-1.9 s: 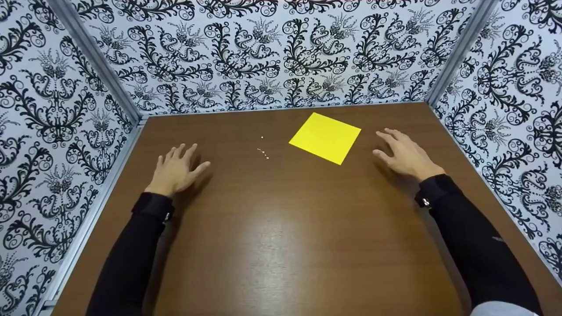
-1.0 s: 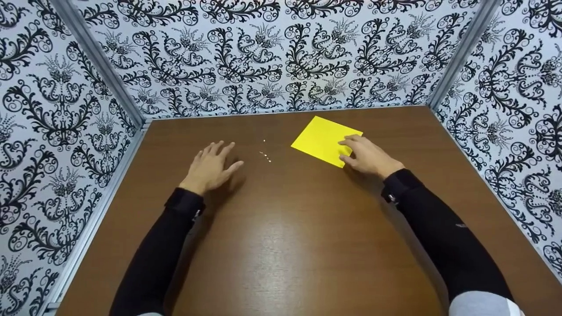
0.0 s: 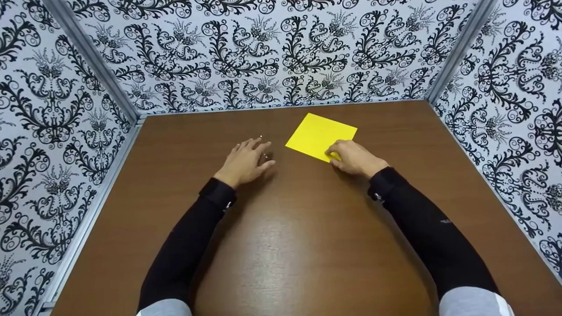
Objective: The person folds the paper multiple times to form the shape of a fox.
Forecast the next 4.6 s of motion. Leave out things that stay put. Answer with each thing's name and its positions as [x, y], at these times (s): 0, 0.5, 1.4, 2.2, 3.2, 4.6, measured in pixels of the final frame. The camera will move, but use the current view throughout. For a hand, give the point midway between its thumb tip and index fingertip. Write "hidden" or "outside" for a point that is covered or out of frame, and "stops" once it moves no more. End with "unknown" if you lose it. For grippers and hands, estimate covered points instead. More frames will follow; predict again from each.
yellow origami paper: [321, 138] [314, 147] [302, 163] [292, 176] stops
left hand: [274, 154] [283, 153] [285, 164] [288, 173] [288, 177] [290, 188]
right hand: [330, 160] [326, 167] [316, 186] [308, 199] [314, 188] [314, 193]

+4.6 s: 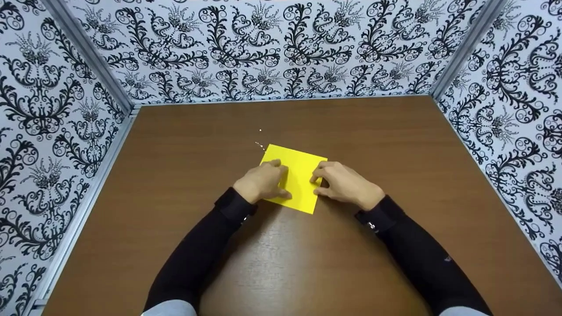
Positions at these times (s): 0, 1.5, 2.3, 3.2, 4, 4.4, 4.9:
right hand: [314, 190] [311, 195] [310, 201] stops

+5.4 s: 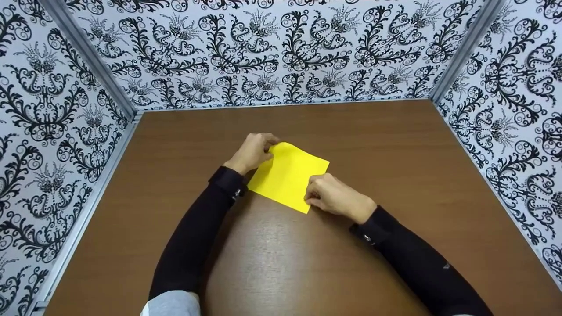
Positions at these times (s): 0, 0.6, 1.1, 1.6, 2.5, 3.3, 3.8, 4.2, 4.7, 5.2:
yellow origami paper: [289, 176] [288, 176] [293, 182] [297, 184] stops
left hand: [278, 149] [275, 153] [286, 166] [292, 177] [297, 174] [296, 200] [297, 205] stops

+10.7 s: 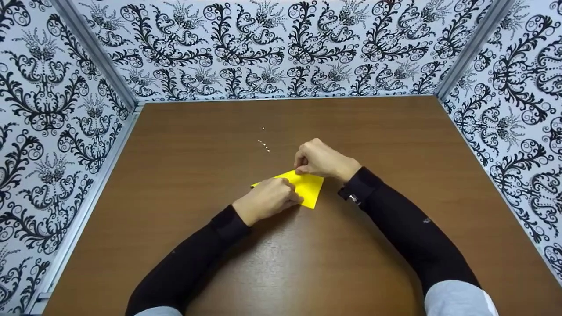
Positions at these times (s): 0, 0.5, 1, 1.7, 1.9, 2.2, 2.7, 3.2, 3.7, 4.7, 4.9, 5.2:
right hand: [297, 173] [296, 176] [296, 174] [306, 185] [308, 189] [309, 194] [310, 198] [311, 192] [301, 177] [301, 178] [302, 177] [305, 175]

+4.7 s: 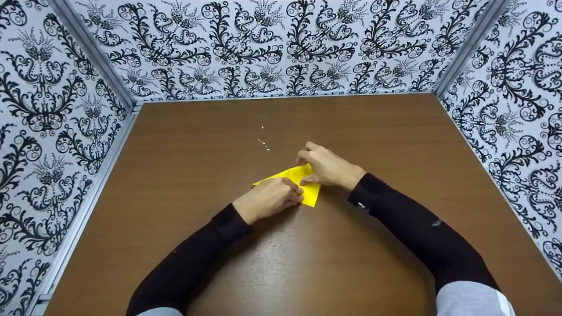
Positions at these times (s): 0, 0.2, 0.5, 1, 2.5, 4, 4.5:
right hand: [301, 177] [302, 176] [305, 174] [308, 169] [295, 169] [313, 200] [315, 205]

